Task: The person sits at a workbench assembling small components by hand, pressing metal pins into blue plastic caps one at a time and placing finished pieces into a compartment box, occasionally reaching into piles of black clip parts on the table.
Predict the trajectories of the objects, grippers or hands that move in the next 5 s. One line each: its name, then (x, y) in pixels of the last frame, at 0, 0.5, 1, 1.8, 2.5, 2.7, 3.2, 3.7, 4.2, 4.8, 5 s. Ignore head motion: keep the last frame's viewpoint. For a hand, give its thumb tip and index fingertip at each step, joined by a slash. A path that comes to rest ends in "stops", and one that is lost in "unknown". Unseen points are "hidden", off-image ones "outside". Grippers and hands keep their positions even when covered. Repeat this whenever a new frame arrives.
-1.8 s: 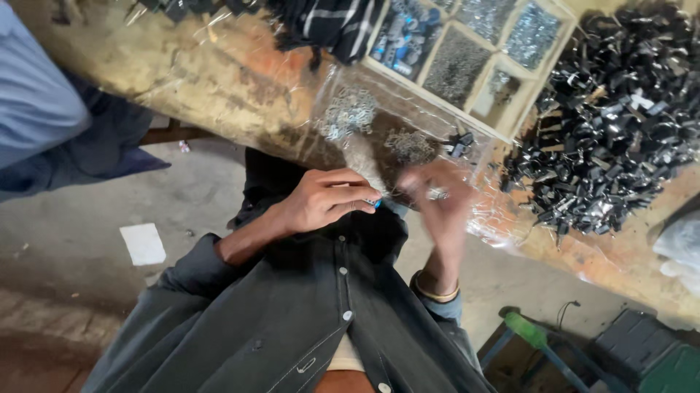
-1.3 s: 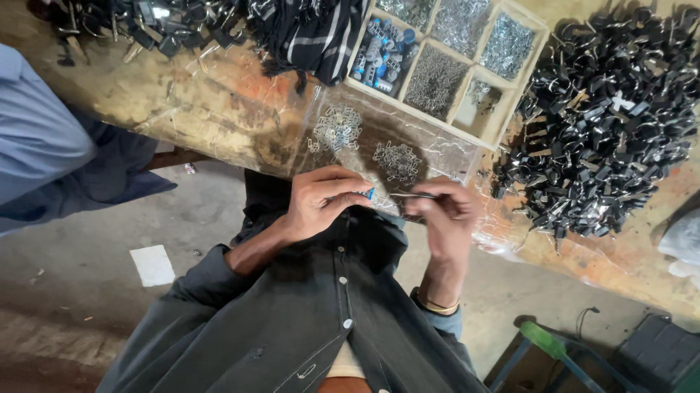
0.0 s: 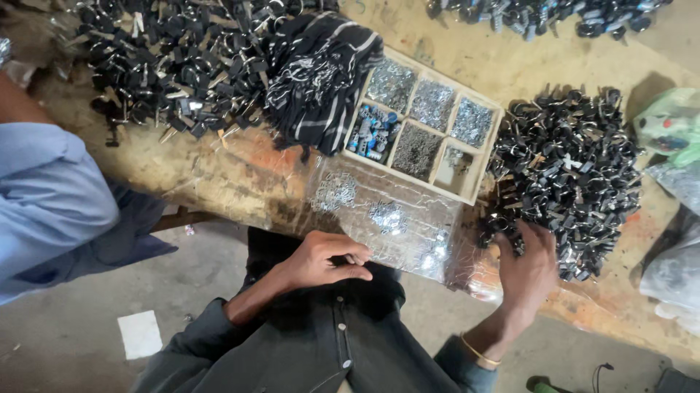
black-headed keys on a ring: hidden (547, 279) outside (635, 161) (316, 274) stops
left hand: (371, 277)/(371, 254) (478, 305)/(475, 279) unknown
right hand: (498, 233)/(520, 218) (611, 316)/(624, 306) outside unknown

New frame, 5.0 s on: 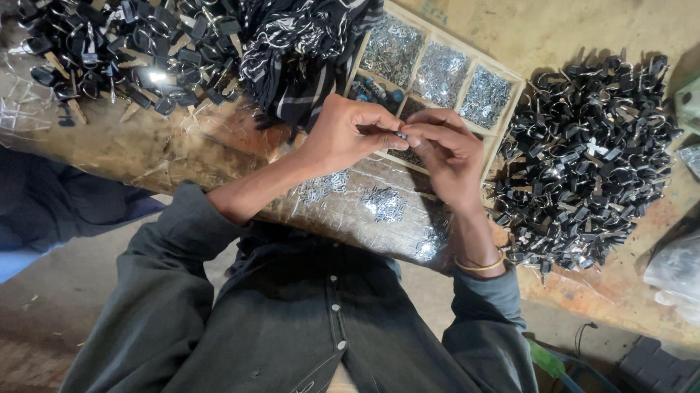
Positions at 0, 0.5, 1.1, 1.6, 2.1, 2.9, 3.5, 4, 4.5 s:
lock cylinder with blue cap: (401, 134) (399, 155) (415, 152) (416, 153) (412, 160) (412, 159) (387, 156) stops
left hand: (400, 143)/(401, 129) (389, 160)/(398, 144) (409, 157)/(409, 142) (412, 159)/(411, 145) (409, 169)/(408, 157) (408, 168)/(408, 154) (378, 165)/(376, 152) stops
right hand: (411, 144)/(408, 134) (417, 151)/(424, 149) (427, 148)/(426, 143) (427, 148)/(430, 142) (420, 162)/(423, 153) (422, 154)/(417, 151) (393, 165)/(397, 152) (396, 152)/(400, 148) (405, 150)/(404, 141)

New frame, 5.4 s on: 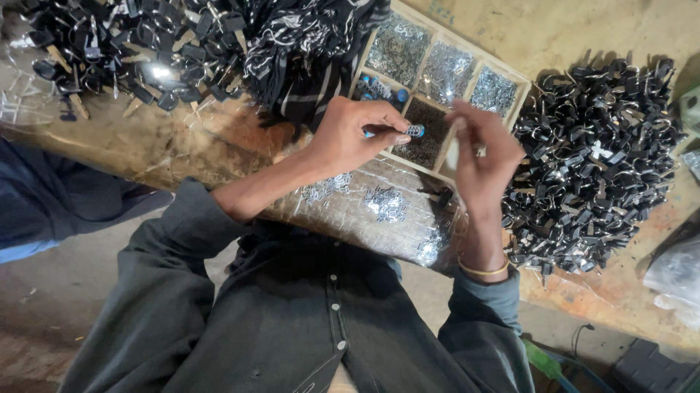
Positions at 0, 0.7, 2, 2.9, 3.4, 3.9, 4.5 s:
lock cylinder with blue cap: (415, 131) (326, 107) (339, 178) (358, 193) (364, 187) (387, 193) (379, 195)
black-headed keys on a ring: (442, 198) (378, 176) (488, 170) stops
small pick tool with grey-blue handle: hidden hidden (377, 206) hidden hidden (416, 209) (403, 209)
left hand: (404, 137)/(405, 126) (318, 113)/(313, 102) (334, 185)/(332, 172) (353, 200)/(352, 190) (358, 193)/(359, 183) (382, 199)/(382, 190) (374, 203)/(373, 192)
right hand: (459, 121)/(457, 100) (374, 185)/(380, 176) (363, 187)/(364, 179) (362, 193)/(365, 189) (381, 201)/(380, 191) (402, 199)/(419, 187) (386, 201)/(389, 194)

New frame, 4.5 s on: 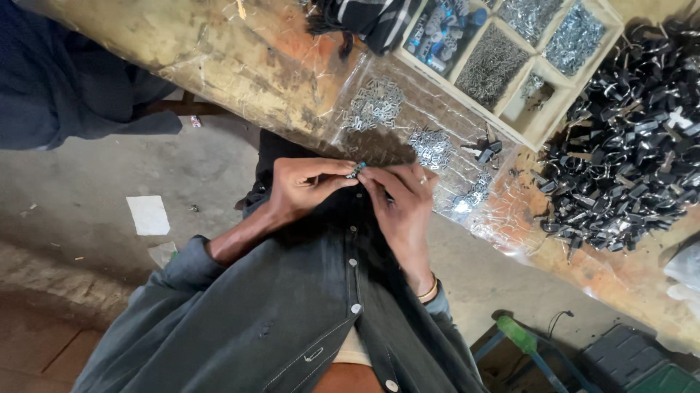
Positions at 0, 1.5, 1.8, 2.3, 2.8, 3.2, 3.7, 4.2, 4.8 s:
lock cylinder with blue cap: (357, 170) (391, 182) (383, 178) (384, 165) (452, 183) (462, 192) (468, 183) (488, 192) (501, 196)
small pick tool with grey-blue handle: (388, 196) hidden (419, 195) (451, 203) (481, 210) (486, 219) (508, 228) (532, 236) (526, 229)
left hand: (349, 180)/(349, 165) (384, 190)/(383, 175) (379, 187)/(376, 170) (375, 176)/(375, 161) (440, 191)/(443, 178) (448, 200)/(451, 185) (458, 193)/(460, 177) (475, 202)/(477, 184) (486, 208)/(492, 190)
right hand: (365, 181)/(369, 172) (403, 181)/(400, 172) (394, 178)/(391, 167) (417, 181)/(419, 171) (470, 196)/(490, 191) (468, 203)/(483, 198) (493, 213)/(530, 194) (517, 215)/(524, 210) (508, 216)/(533, 207)

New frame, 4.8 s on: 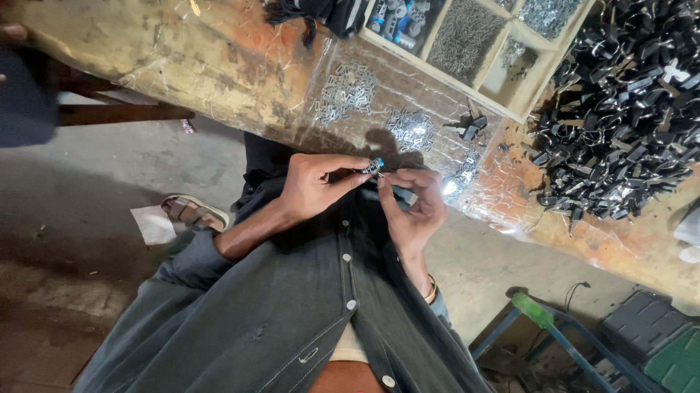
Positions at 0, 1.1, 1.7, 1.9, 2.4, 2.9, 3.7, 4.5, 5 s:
lock cylinder with blue cap: (373, 166) (395, 150) (397, 154) (393, 155) (386, 151) (390, 164) (392, 144) stops
small pick tool with grey-blue handle: (398, 193) hidden hidden hidden (403, 181) (397, 180) hidden (412, 173) (404, 174)
left hand: (362, 178)/(363, 161) (384, 161)/(384, 146) (386, 165)/(388, 150) (383, 165)/(384, 150) (369, 163)/(375, 147) (377, 177)/(379, 163) (382, 156)/(382, 141) (376, 153)/(376, 136) (371, 158)/(376, 147)
right hand: (383, 183)/(400, 173) (444, 184)/(476, 169) (440, 186)/(452, 176) (432, 181)/(439, 175) (388, 164)/(402, 160) (400, 175)/(412, 158) (428, 173)/(443, 161) (394, 153)/(402, 146) (386, 163)/(395, 151)

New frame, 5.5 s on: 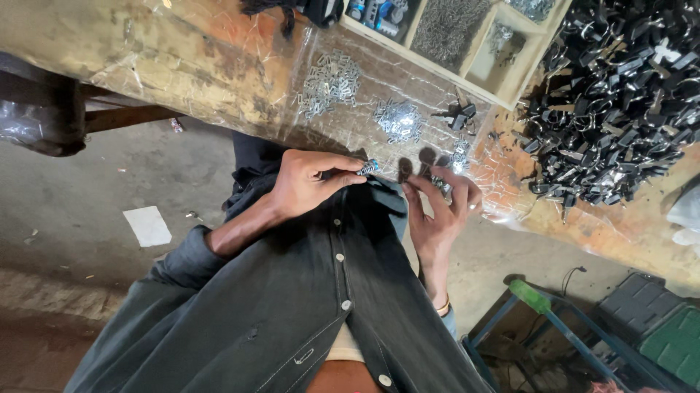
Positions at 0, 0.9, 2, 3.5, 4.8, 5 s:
lock cylinder with blue cap: (367, 167) (366, 180) (427, 197) hidden hidden hidden
black-headed keys on a ring: (459, 115) (459, 115) (444, 190) hidden hidden hidden
left hand: (359, 180)/(358, 162) (350, 190)/(355, 181) (418, 194)/(397, 185) (363, 181)/(357, 165) (338, 155)/(326, 115) (307, 208)/(305, 177)
right hand: (405, 187)/(412, 179) (364, 191)/(384, 162) (460, 212)/(475, 198) (672, 152)/outside (568, 221)/(582, 224) (550, 229)/(563, 233)

